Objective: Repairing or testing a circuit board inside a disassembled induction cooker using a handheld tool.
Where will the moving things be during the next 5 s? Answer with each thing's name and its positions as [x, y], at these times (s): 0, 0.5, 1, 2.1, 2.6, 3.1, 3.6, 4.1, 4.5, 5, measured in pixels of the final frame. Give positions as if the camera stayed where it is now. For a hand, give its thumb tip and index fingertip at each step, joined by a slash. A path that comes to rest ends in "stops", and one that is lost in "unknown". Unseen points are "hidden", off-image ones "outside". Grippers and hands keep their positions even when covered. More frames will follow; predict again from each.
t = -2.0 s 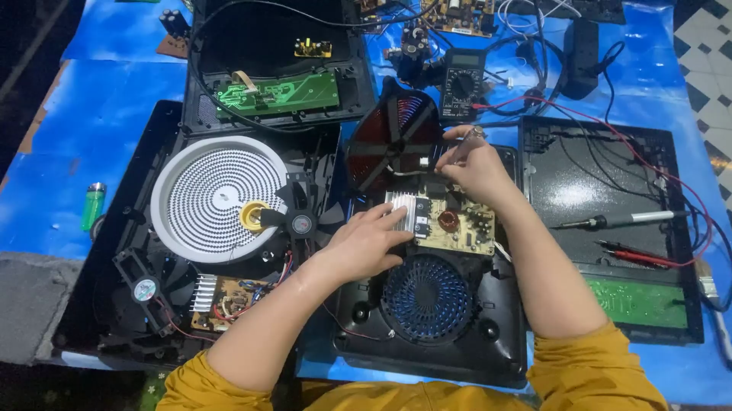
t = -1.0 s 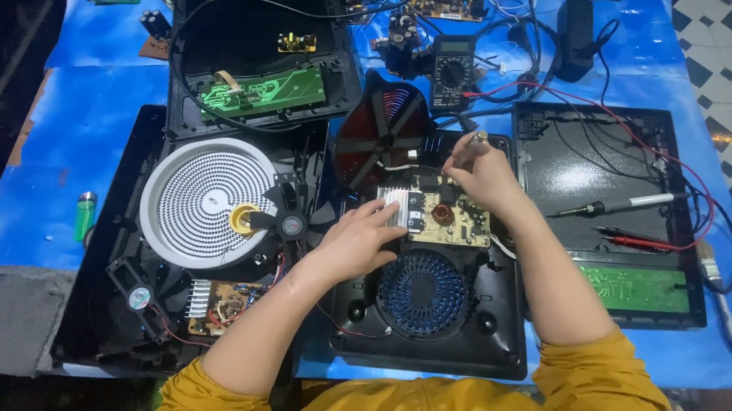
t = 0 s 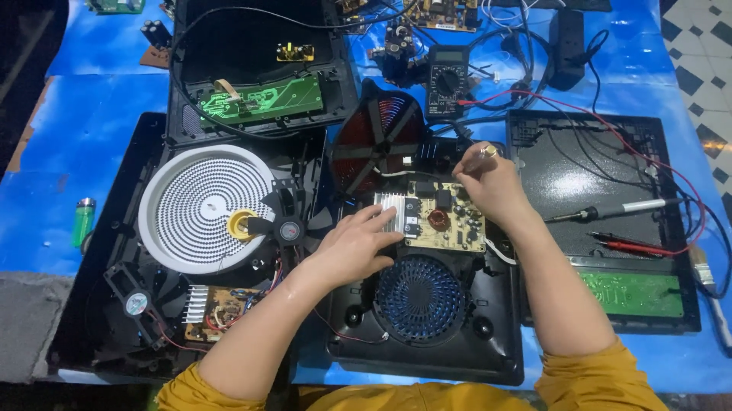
clear tester screwdriver with brass cap: [477, 161] [474, 165] [476, 178] [467, 171] [457, 175] [491, 180] [482, 185] [494, 187] [501, 190] [503, 190]
right hand: [460, 176]/[463, 166] [458, 181]/[460, 168] [454, 186]/[464, 185] [448, 185]/[462, 176] [446, 191]/[459, 187] [459, 185]/[469, 186] [459, 190]/[469, 190] [470, 187]/[472, 190] [477, 196]/[477, 191] [480, 194]/[481, 190]

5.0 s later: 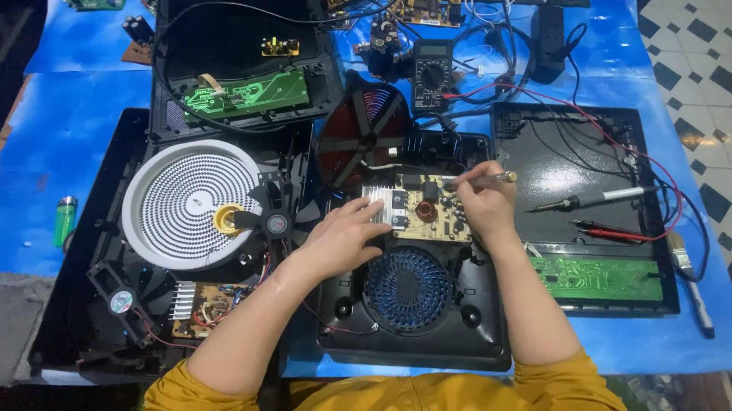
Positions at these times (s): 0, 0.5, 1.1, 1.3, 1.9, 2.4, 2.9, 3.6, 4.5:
right hand: [465, 184]/[467, 181] [472, 183]/[473, 180] [475, 181]/[475, 180] [472, 181]/[474, 179] [478, 174]/[479, 177] [483, 175]/[482, 180] [481, 174]/[482, 177] [479, 178]/[485, 173] [465, 182]/[470, 173]

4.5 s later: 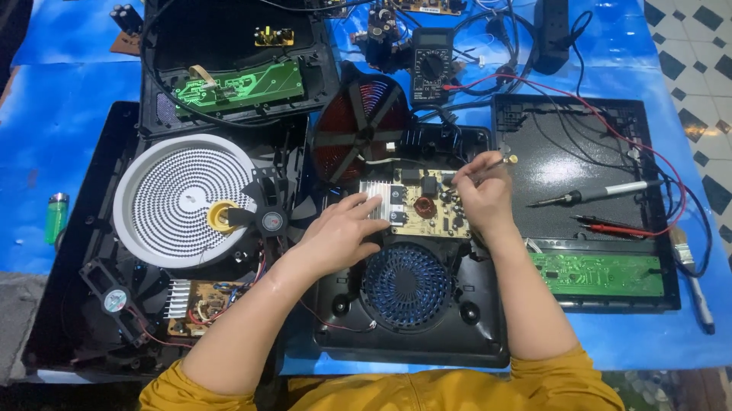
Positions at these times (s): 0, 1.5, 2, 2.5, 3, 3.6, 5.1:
right hand: [464, 177]/[469, 168] [460, 174]/[465, 176] [465, 175]/[470, 173] [457, 176]/[464, 173] [461, 177]/[466, 174] [467, 179]/[473, 174] [460, 181]/[460, 181]

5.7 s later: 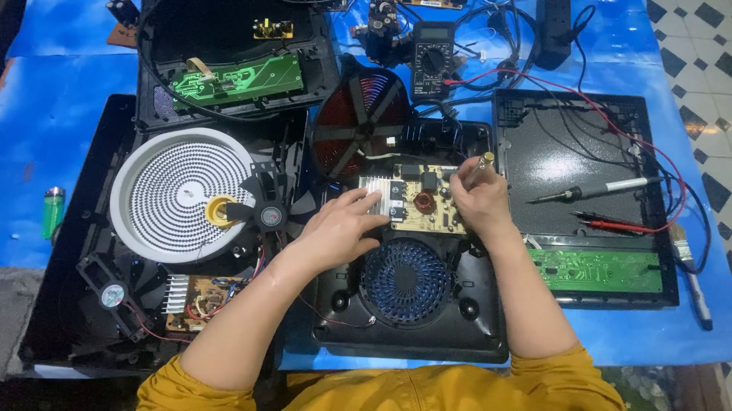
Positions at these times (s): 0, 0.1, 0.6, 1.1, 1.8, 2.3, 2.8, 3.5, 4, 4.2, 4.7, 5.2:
clear tester screwdriver with brass cap: [476, 171] [478, 170] [485, 170] [481, 173] [503, 181] [501, 162] [499, 166] [505, 178] [502, 180] [505, 179] [510, 177] [512, 181]
right hand: [455, 178]/[459, 178] [456, 177]/[460, 178] [463, 172]/[469, 168] [458, 175]/[465, 174] [472, 186]/[479, 176] [468, 177]/[476, 159] [462, 190]/[466, 175] [466, 193]/[470, 186] [461, 187]/[467, 183] [468, 187]/[471, 184] [471, 188]/[479, 186] [474, 188]/[482, 188]

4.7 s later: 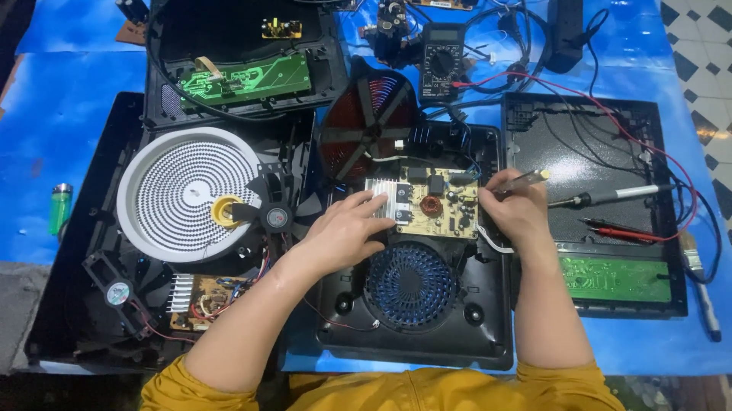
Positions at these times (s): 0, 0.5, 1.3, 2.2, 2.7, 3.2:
clear tester screwdriver with brass cap: [519, 183] [522, 187] [517, 188] [512, 198] [506, 195] [509, 193]
right hand: [480, 192]/[487, 191] [483, 193]/[491, 193] [478, 194]/[487, 198] [474, 204]/[478, 203] [475, 202]/[476, 202] [479, 200]/[482, 200]

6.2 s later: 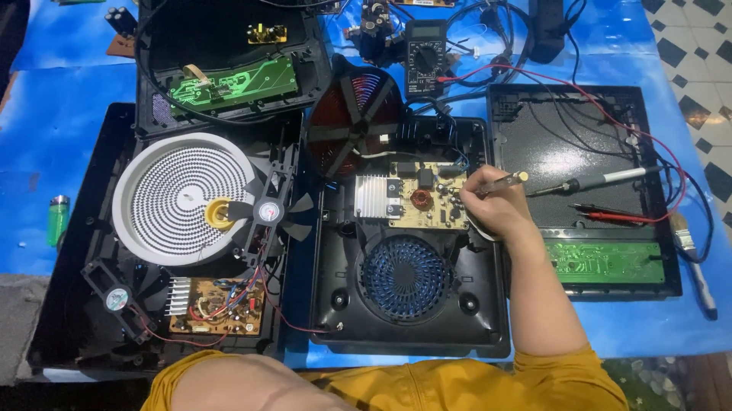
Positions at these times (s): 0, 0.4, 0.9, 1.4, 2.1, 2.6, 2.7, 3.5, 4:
clear tester screwdriver with brass cap: [499, 184] [496, 184] [495, 182] [497, 182] [491, 180] [485, 183] [484, 181] stops
left hand: outside [381, 314]/[408, 277] [353, 296]/[374, 243] [353, 290]/[371, 242] stops

